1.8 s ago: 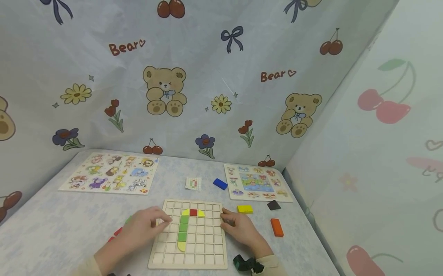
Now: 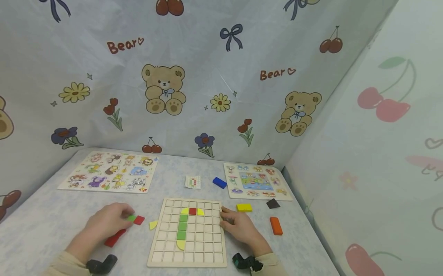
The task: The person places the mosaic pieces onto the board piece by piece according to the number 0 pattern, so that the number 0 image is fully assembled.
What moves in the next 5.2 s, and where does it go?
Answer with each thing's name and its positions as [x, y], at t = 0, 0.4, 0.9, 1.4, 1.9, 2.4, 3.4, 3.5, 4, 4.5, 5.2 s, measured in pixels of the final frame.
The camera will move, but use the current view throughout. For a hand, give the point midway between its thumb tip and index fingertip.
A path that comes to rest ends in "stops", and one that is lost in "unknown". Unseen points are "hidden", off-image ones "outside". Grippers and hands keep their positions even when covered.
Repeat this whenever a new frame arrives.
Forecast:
green square tile: [132, 218] [130, 216] [162, 225] [186, 244] [189, 246] stops
left hand: [134, 221] [132, 218] [163, 228] [189, 247] [192, 251] [193, 251] [147, 218] [152, 220] [153, 224] [139, 222] [146, 218]

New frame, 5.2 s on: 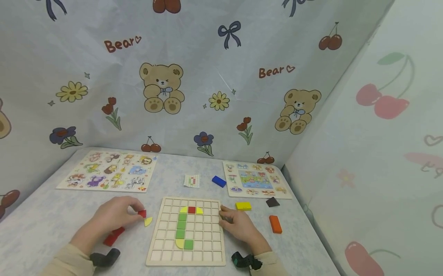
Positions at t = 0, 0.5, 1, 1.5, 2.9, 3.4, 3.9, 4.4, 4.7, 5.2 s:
red square tile: [142, 214] [190, 219] [201, 219] stops
red square tile: [118, 231] [118, 231] [118, 231] [118, 231] [119, 228] [149, 224] [190, 226] [199, 228] stops
left hand: [145, 217] [192, 225] [202, 222] [200, 220] [122, 232] [151, 230] [192, 231] [201, 231] [200, 230] [133, 226]

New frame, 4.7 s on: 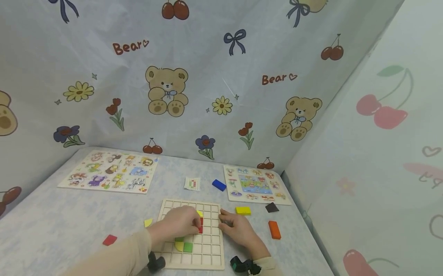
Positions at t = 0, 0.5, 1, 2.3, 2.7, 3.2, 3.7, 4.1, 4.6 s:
red square tile: [109, 240] [109, 240] [112, 240] [198, 240] [199, 239] [198, 238] [198, 238] [198, 238] hidden
yellow quarter-circle tile: [148, 222] [148, 222] [148, 222] [148, 222] [148, 222] [148, 222] [149, 221] [165, 228] [199, 249]
left hand: [200, 232] [134, 227] [116, 245] [200, 243] [201, 242] [154, 215] [153, 225] [170, 231] [203, 253]

